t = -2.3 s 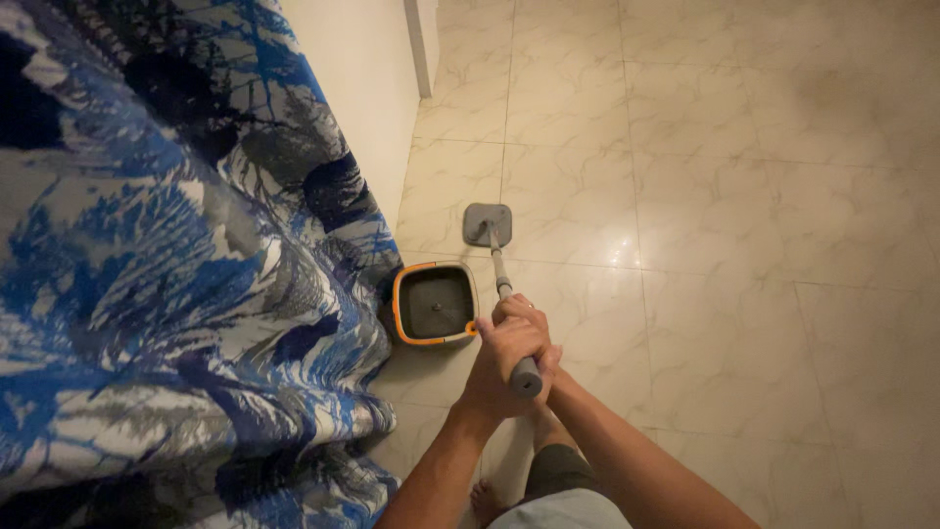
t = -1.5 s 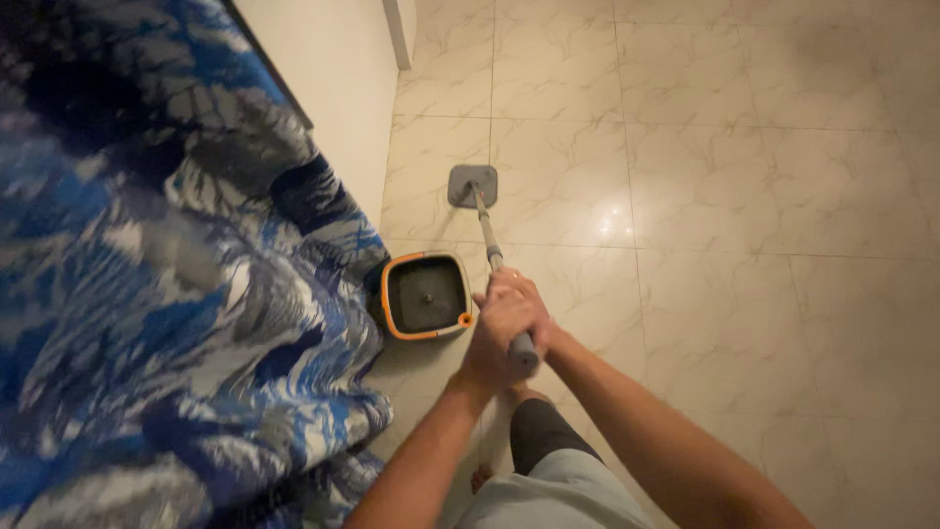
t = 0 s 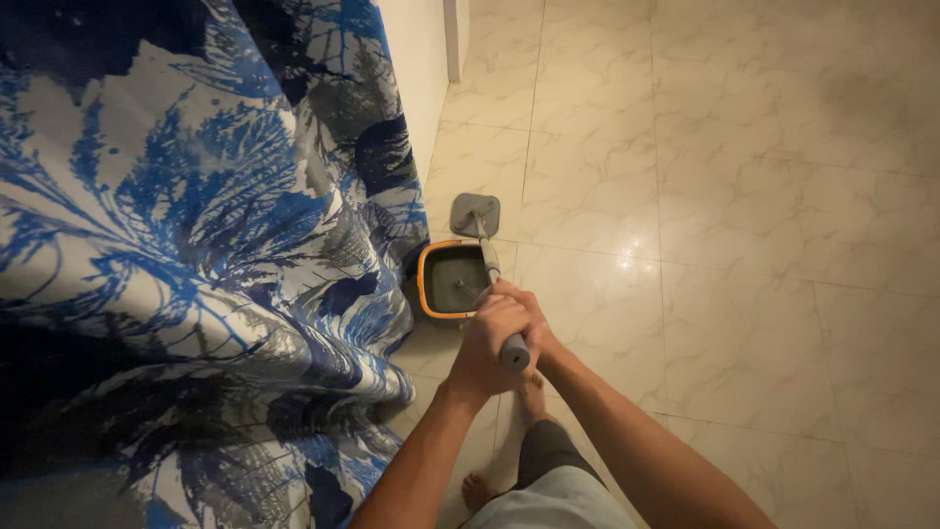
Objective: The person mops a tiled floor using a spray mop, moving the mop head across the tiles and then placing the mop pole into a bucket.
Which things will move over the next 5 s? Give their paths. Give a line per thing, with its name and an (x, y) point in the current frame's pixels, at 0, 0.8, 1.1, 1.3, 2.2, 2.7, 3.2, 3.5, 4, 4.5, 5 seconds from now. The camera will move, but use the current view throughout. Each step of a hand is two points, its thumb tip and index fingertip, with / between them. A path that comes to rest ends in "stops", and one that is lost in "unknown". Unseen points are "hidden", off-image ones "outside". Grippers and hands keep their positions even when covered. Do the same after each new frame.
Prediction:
grey flat mop with long pole: (489, 259) (509, 176) (521, 155) (513, 160) (462, 287) (482, 187) (505, 212) (512, 283) (512, 309) (523, 181) (537, 168)
left hand: (540, 334)/(523, 337) (566, 248)/(554, 247) (577, 232)/(567, 233) (572, 238)/(560, 242) (520, 388)/(495, 391) (530, 266)/(514, 266) (562, 287)/(548, 294) (563, 362)/(550, 375) (543, 392)/(526, 406) (556, 248)/(542, 253) (569, 237)/(558, 240)
right hand: (478, 309)/(497, 305) (506, 253)/(502, 244) (514, 234)/(526, 225) (502, 241)/(516, 232) (455, 362)/(467, 355) (472, 273)/(477, 271) (485, 284)/(487, 281) (482, 345)/(486, 342) (485, 371)/(488, 366) (499, 260)/(508, 255) (514, 238)/(521, 237)

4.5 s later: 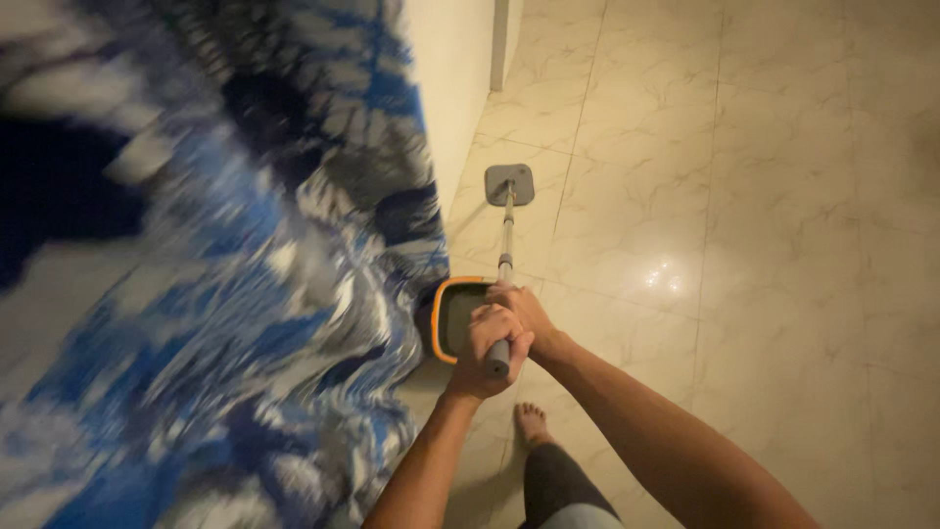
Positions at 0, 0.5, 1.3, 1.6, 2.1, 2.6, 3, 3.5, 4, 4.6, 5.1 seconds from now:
grey flat mop with long pole: (507, 247) (523, 233) (536, 394) (523, 383) (540, 272) (624, 214) (623, 279) (608, 424) (645, 355) (652, 242) (705, 345)
left hand: (531, 338)/(514, 345) (548, 323)/(535, 326) outside outside (551, 409)/(538, 405) (656, 319)/(646, 316) (658, 390)/(644, 391) outside (697, 501)/(683, 499) (701, 342)/(689, 341) (770, 478)/(753, 476)
right hand: (481, 322)/(492, 317) (498, 301)/(507, 299) (505, 440)/(524, 440) (490, 421)/(516, 430) (504, 349)/(517, 349) (577, 292)/(596, 293) (574, 341)/(597, 350) (556, 466)/(585, 478) (595, 415)/(620, 421) (615, 313)/(637, 306) (654, 408)/(687, 408)

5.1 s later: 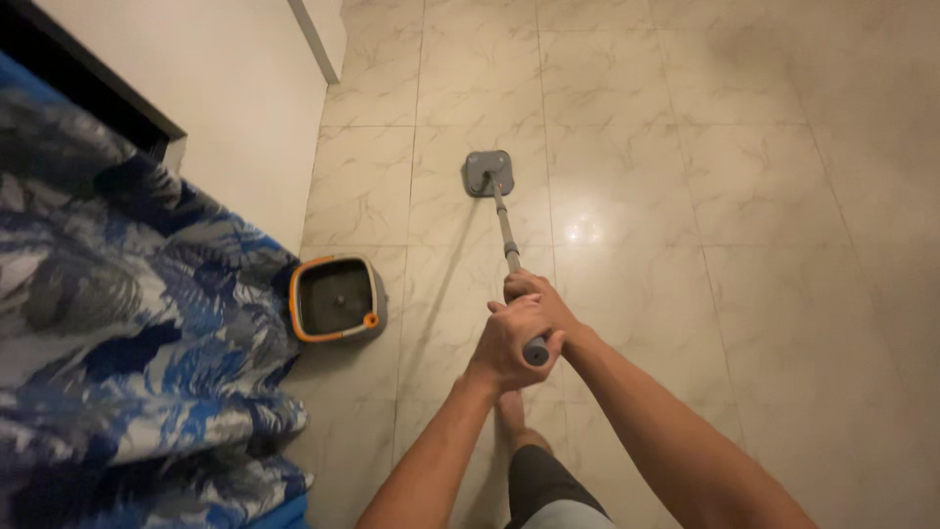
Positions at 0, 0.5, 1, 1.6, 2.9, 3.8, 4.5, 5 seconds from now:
grey flat mop with long pole: (508, 237) (522, 310) (499, 270) (503, 143) (528, 373) (572, 168) (593, 307) (636, 389)
left hand: (559, 334)/(546, 336) (577, 422)/(556, 421) (549, 381)/(532, 385) (546, 217)/(533, 220) (579, 506)/(563, 511) (610, 270)/(596, 272) (644, 434)/(630, 434) outside
right hand: (491, 307)/(522, 301) (502, 376)/(528, 368) (480, 338)/(506, 342) (488, 212)/(508, 206) (504, 430)/(528, 439) (546, 250)/(570, 248) (570, 376)/(588, 378) (601, 448)/(622, 454)

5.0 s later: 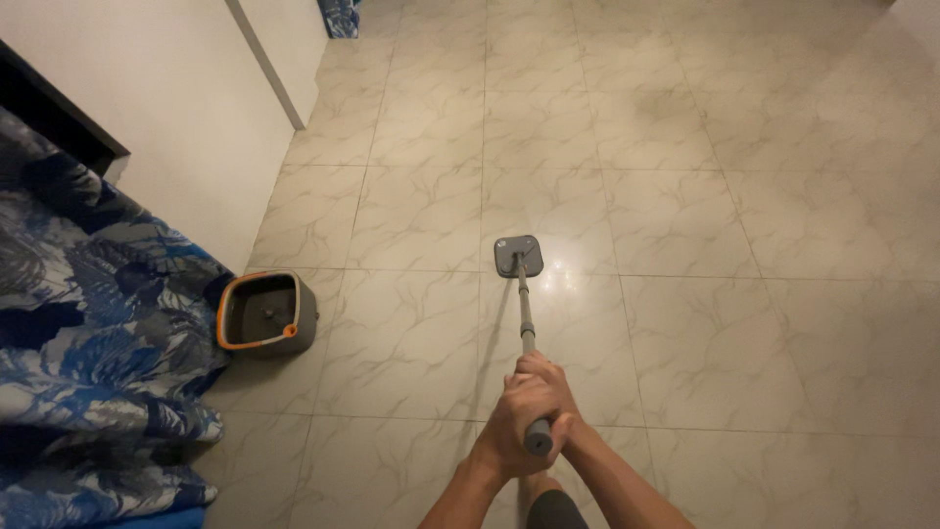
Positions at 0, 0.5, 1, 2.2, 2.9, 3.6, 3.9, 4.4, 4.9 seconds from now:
grey flat mop with long pole: (526, 316) (513, 216) (521, 146) (550, 314) (556, 174) (580, 236) (619, 320) (619, 321) (602, 192)
left hand: (564, 422)/(552, 420) (551, 302)/(539, 302) (555, 218)/(544, 219) (594, 420)/(578, 419) (590, 253)/(578, 251) (624, 322)/(610, 321) (677, 419)/(660, 419) (676, 434)/(658, 435) (640, 269)/(627, 268)
right hand: (505, 379)/(523, 384) (501, 285)/(510, 284) (513, 213)/(525, 209) (533, 376)/(549, 377) (542, 241)/(554, 242) (567, 300)/(577, 298) (606, 376)/(616, 374) (603, 386)/(613, 385) (586, 257)/(595, 255)

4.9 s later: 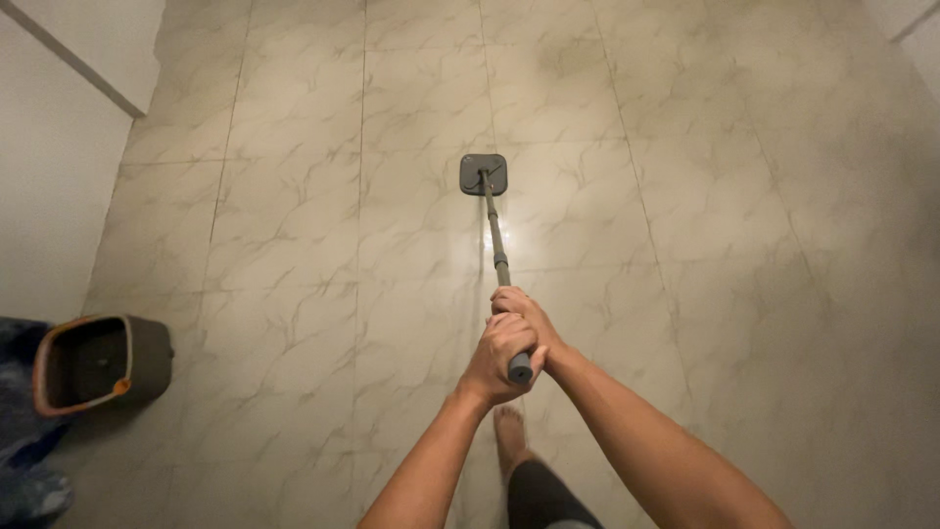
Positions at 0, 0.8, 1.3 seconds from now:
grey flat mop with long pole: (498, 247) (549, 347) outside
left hand: (544, 352)/(528, 355) (607, 471)/(592, 472) outside
right hand: (490, 321)/(500, 317) (543, 413)/(551, 404) outside

